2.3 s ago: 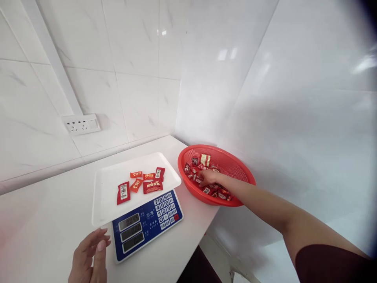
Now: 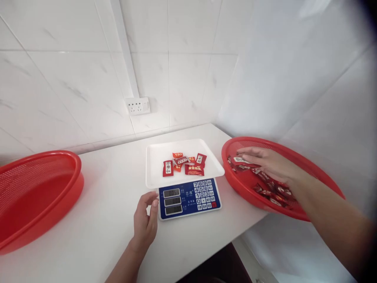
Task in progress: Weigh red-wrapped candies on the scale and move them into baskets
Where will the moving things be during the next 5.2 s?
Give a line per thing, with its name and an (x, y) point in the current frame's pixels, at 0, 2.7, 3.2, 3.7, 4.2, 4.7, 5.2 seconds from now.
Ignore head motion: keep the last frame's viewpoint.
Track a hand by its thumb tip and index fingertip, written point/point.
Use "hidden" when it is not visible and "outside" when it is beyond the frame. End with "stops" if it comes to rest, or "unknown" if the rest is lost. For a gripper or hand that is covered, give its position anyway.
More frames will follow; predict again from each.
small red candy with white print: hidden (246, 167) (244, 161) (189, 229) (188, 228) (191, 235) (190, 229)
right hand: (242, 157)/(237, 153) (245, 173)/(245, 172) (246, 158)/(248, 159) (197, 223)/(198, 225) (190, 222)/(196, 235) (191, 224)/(204, 240) (192, 222)/(198, 238)

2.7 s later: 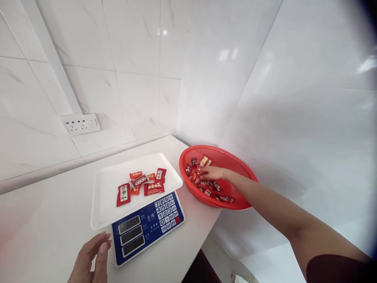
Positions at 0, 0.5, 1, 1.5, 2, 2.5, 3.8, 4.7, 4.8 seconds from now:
small red candy with white print: (200, 174) (197, 169) (150, 267) (151, 266) (153, 275) (152, 265) (144, 274) (143, 253) (144, 255)
right hand: (201, 179)/(200, 178) (197, 167)/(199, 167) (155, 256)/(157, 258) (148, 258)/(157, 271) (148, 260)/(165, 274) (148, 258)/(159, 275) (141, 270)/outside (137, 261)/(143, 280) (138, 265)/outside

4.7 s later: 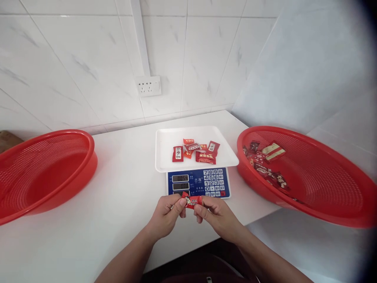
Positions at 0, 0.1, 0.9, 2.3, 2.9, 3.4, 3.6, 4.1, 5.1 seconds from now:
red plastic basket: (44, 173) (44, 173) (44, 173) (44, 173) (44, 173) (47, 181) (89, 166) (101, 167) (101, 167)
red candy with white label: (178, 153) (178, 153) (178, 153) (178, 153) (178, 153) (178, 153) (178, 153) (178, 153) (181, 161)
small red candy with white print: (191, 201) (192, 203) (218, 159) (203, 146) stops
left hand: (184, 198)/(183, 217) (185, 201)/(183, 219) (165, 188)/(170, 202) (164, 187)/(169, 200) (136, 180)/(138, 179) (102, 178)/(95, 179) (122, 176)/(117, 176) (183, 159)/(181, 143) (191, 153)/(190, 144)
right hand: (193, 204)/(194, 218) (194, 207)/(197, 223) (218, 164)/(219, 175) (210, 158)/(201, 150) (241, 191)/(234, 197) (248, 190)/(239, 195) (248, 190)/(238, 194) (244, 193)/(233, 193) (241, 193)/(232, 194)

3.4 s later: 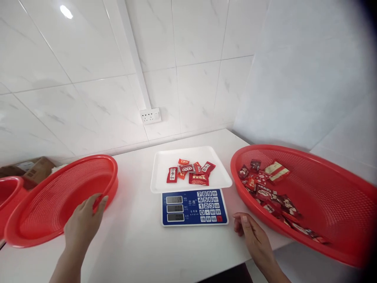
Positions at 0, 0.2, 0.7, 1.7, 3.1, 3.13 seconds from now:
red plastic basket: (64, 198) (92, 187) (91, 190) stops
red candy with white label: (172, 175) (172, 175) (172, 175) (174, 183) (109, 190) (109, 190)
large red candy with gold lettering: (199, 179) (199, 179) (199, 179) (199, 179) (194, 163) (191, 162)
left hand: (105, 197)/(100, 198) (121, 196)/(118, 196) (177, 181)/(176, 165) (184, 174)/(184, 165) (200, 165)/(195, 164) (196, 163)/(192, 162)
right hand: (242, 216)/(236, 221) (242, 216)/(234, 221) (240, 219)/(232, 219) (237, 220)/(231, 220) stops

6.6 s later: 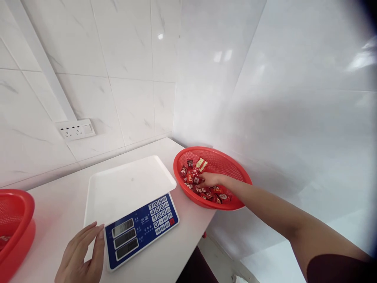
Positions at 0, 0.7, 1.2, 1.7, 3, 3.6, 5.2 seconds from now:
bunch of dark red candies: hidden (193, 174) (200, 165) (145, 181) (140, 190) stops
red and yellow striped packet: (201, 165) (201, 165) (201, 165) (201, 165) (199, 165) (150, 163) (136, 180)
right hand: (198, 189)/(202, 184) (192, 181)/(189, 172) (200, 166)/(196, 159) (152, 176)/(139, 167) (211, 174)/(210, 172) (160, 154)/(157, 147) (191, 175)/(191, 177)

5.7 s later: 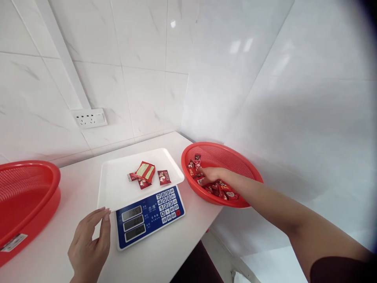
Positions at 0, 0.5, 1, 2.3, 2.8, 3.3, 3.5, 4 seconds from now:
handful of small red candies: hidden (197, 176) (200, 163) (155, 168) stops
left hand: (107, 215)/(108, 212) (108, 215)/(109, 212) (107, 216)/(109, 212) (104, 220)/(106, 213) (92, 217)/(91, 208) (92, 215)/(94, 207) (134, 196)/(137, 191) (140, 190)/(145, 188)
right hand: (200, 184)/(197, 175) (196, 183)/(196, 181) (198, 163)/(203, 165) (189, 186)/(185, 182) (187, 207)/(185, 205) (182, 204)/(180, 201) (180, 202)/(177, 200) (186, 210)/(182, 208)

